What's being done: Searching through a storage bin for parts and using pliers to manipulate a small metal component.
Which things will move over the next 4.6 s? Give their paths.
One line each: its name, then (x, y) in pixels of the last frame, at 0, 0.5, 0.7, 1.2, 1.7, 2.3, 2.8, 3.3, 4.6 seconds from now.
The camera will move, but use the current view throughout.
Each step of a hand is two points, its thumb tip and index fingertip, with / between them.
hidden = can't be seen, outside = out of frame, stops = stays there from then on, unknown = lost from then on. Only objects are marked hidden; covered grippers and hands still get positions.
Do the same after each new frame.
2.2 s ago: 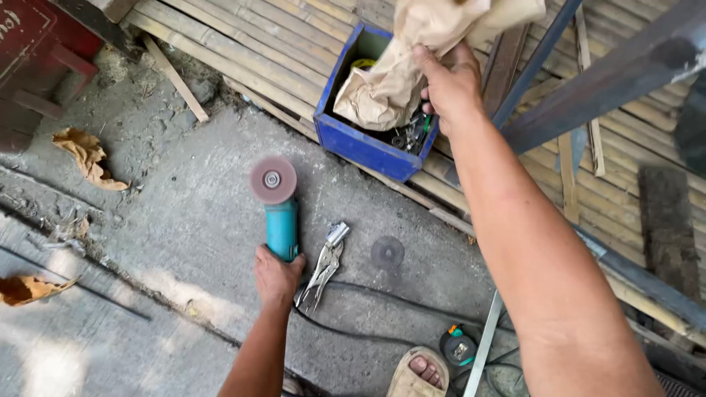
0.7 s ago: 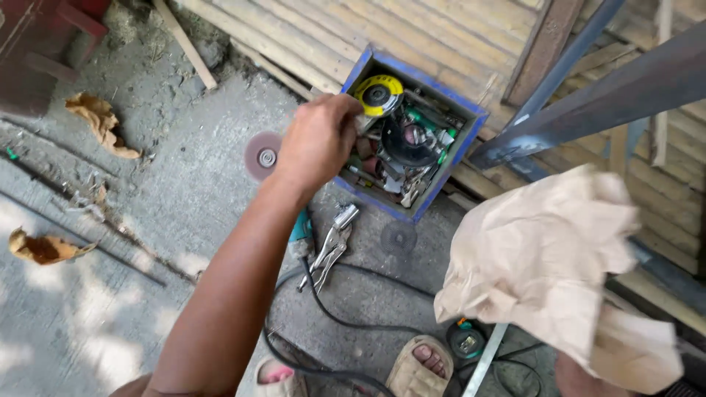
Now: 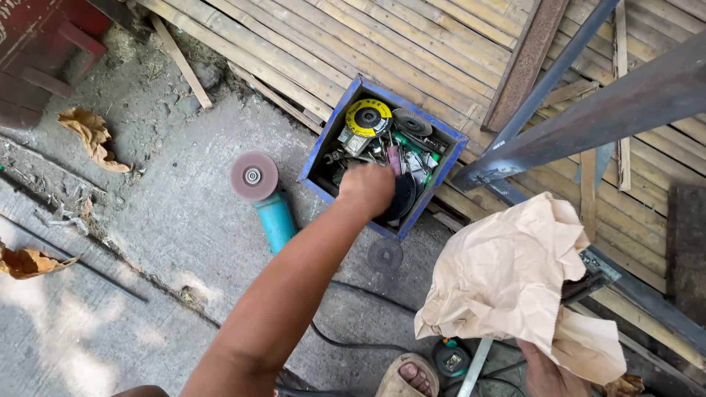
crumpled brown paper bag: (513, 281) (507, 280) (505, 279) (499, 278) (500, 286) (507, 280) (502, 282) (518, 281) (465, 267)
small steel wrench: hidden hidden hidden hidden hidden hidden hidden (362, 167) (386, 242)
yellow-label grinding disc: (368, 117) (364, 95) (372, 110) hidden hidden (385, 104) (379, 125) stops
left hand: (382, 186)/(379, 186) (379, 127)/(388, 130) (356, 144)/(361, 149) (377, 128)/(367, 137) (379, 129)/(374, 122) (365, 122)/(362, 122) (349, 149)/(341, 156) (334, 179)/(330, 186) (375, 282)/(379, 277)

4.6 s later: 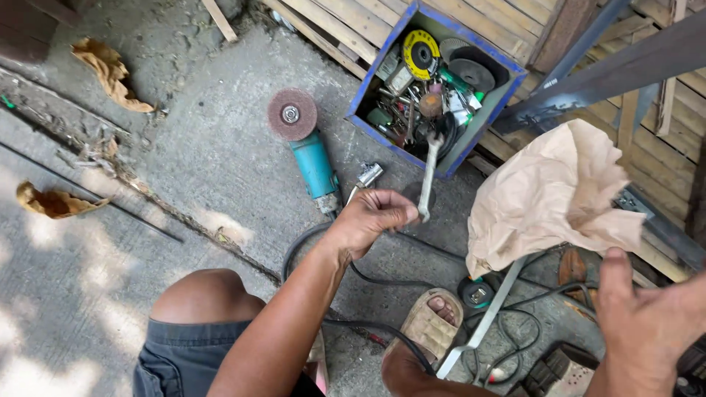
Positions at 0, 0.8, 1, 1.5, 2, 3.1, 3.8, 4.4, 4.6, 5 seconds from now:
crumpled brown paper bag: (546, 198) (622, 289) stops
blue storage bin: (436, 90) (436, 90) (436, 90) (436, 90) (436, 90) (436, 90) (436, 90) (436, 90) (436, 90) (435, 108)
locking pliers clamping a metal part: (362, 185) (362, 205) (361, 201) (394, 242) (415, 255) (414, 218) (414, 221) (374, 250) (374, 232) (371, 239)
small steel wrench: (428, 179) (484, 222) (499, 230) (481, 220) (551, 230) (487, 203) (484, 206) (510, 203) (525, 210) (423, 115)
left hand: (415, 219)/(418, 214) (347, 227)/(344, 227) (354, 233)/(341, 224) (368, 252)/(360, 251) (408, 277)/(405, 267) (418, 249)/(409, 241) (407, 245)/(400, 232) (360, 266)/(355, 253) (375, 238)/(357, 230) (364, 54)/(362, 79)
right hand: (599, 249)/(659, 238) (484, 235)/(483, 233) (502, 244)/(504, 238) (491, 233)/(487, 229) (552, 242)/(549, 230) (497, 214)/(492, 209) (496, 213)/(491, 206) (522, 215)/(521, 206) (526, 224)/(524, 213) (440, 122)/(441, 110)

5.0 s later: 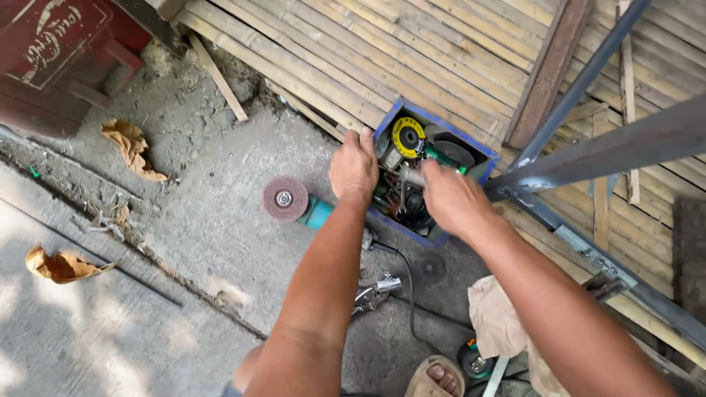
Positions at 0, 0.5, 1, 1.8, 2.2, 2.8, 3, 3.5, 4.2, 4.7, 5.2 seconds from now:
small steel wrench: (415, 176) (401, 193) (396, 194) (388, 195) (426, 146) hidden hidden hidden hidden (405, 203) (402, 198)
yellow-label grinding disc: (408, 137) (384, 179) stops
green and orange cutting disc: hidden hidden hidden (408, 162) (405, 156) (394, 175) (394, 175) (401, 174) (397, 163) stops
dark grey grinding disc: (452, 152) (452, 152) (426, 161) (383, 175) (393, 161) (405, 142) stops
right hand: (430, 183)/(430, 172) (415, 202)/(410, 196) (433, 161)/(441, 144) (401, 207)/(395, 194) (419, 159)/(422, 152) (450, 186)/(449, 189) (439, 185)/(444, 192) (437, 197)/(444, 205) (446, 174)/(449, 184) (417, 188)/(425, 201) (414, 196)/(421, 210)

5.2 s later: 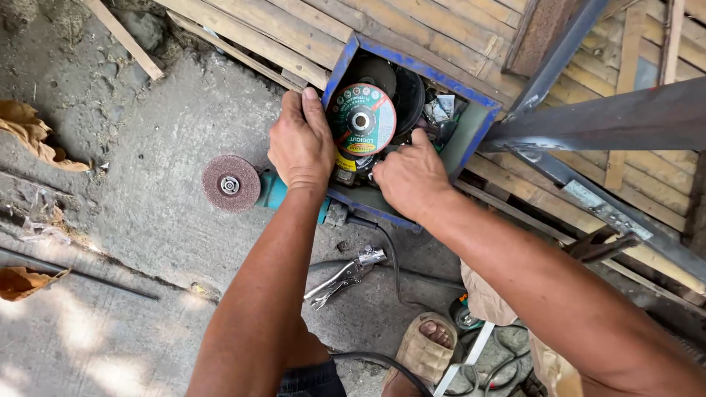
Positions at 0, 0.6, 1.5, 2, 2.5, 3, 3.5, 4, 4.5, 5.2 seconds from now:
small steel wrench: (370, 169) hidden hidden hidden (405, 109) (363, 132) (379, 170) (369, 139) (366, 142) (377, 168)
green and orange cutting disc: (361, 119) (373, 115) (407, 110) (427, 106) stops
right hand: (384, 166)/(394, 180) (362, 158)/(369, 167) (435, 118)/(441, 139) (385, 144)/(404, 155) (411, 130)/(416, 142) (390, 141)/(392, 158) (398, 157)/(400, 169) (394, 139)/(389, 141) (383, 153)/(387, 155) (402, 102)/(406, 102)

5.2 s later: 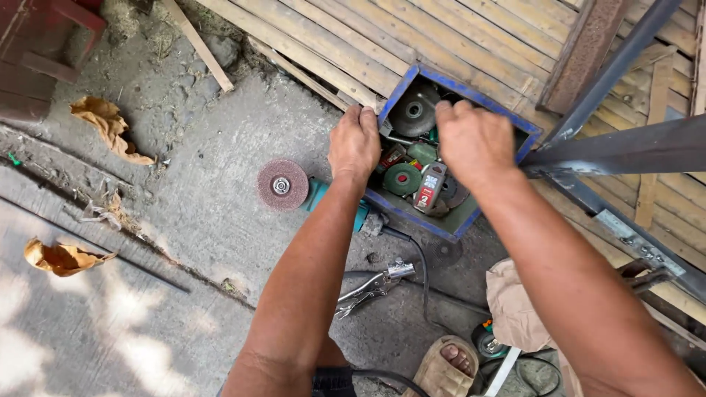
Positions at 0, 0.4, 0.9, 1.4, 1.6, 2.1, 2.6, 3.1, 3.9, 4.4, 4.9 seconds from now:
small steel wrench: (419, 180) (427, 194) (423, 188) (419, 183) (418, 181) (437, 145) (457, 110) (433, 132) (396, 164) (424, 129) hidden
green and orange cutting disc: (470, 131) (470, 131) (470, 131) (470, 131) (470, 131) (470, 131) (450, 134) (470, 136) stops
dark grey grinding disc: (413, 110) (413, 110) (404, 176) (411, 184) stops
right hand: (449, 124)/(450, 126) (440, 188)/(447, 198) (435, 168)/(440, 177) (433, 127)/(434, 122) (426, 178)/(424, 191) (424, 155)/(424, 146) (458, 139)/(464, 131) (434, 156)/(433, 155) (410, 177)/(407, 173) (425, 154)/(424, 155) (463, 150)/(466, 161)

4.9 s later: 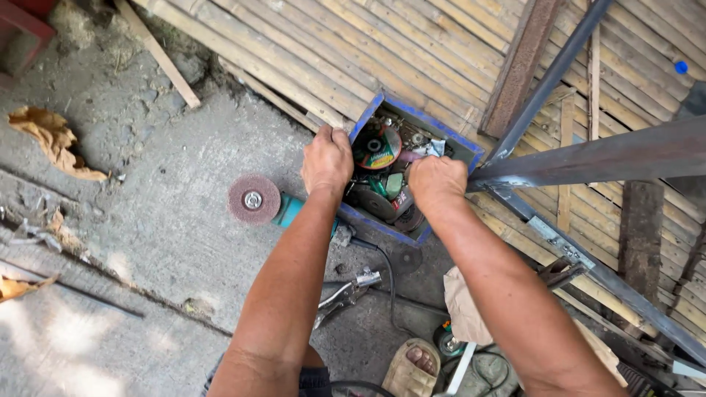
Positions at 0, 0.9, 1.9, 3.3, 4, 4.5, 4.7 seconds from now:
blue storage bin: (403, 169) (394, 169) (395, 166) (403, 163) (432, 199) stops
locking pliers clamping a metal part: (344, 296) (344, 296) (344, 296) (344, 296) (342, 278) (350, 314) (388, 322)
left hand: (335, 130)/(340, 139) (337, 131)/(341, 139) (333, 128)/(338, 136) (339, 126)/(332, 130) (329, 299)/(322, 289) (374, 345)/(370, 339) (403, 351)/(397, 347)
right hand: (420, 167)/(422, 177) (451, 158)/(456, 171) (426, 181)/(428, 189) (473, 308)/(476, 312) (408, 381)/(403, 368) stops

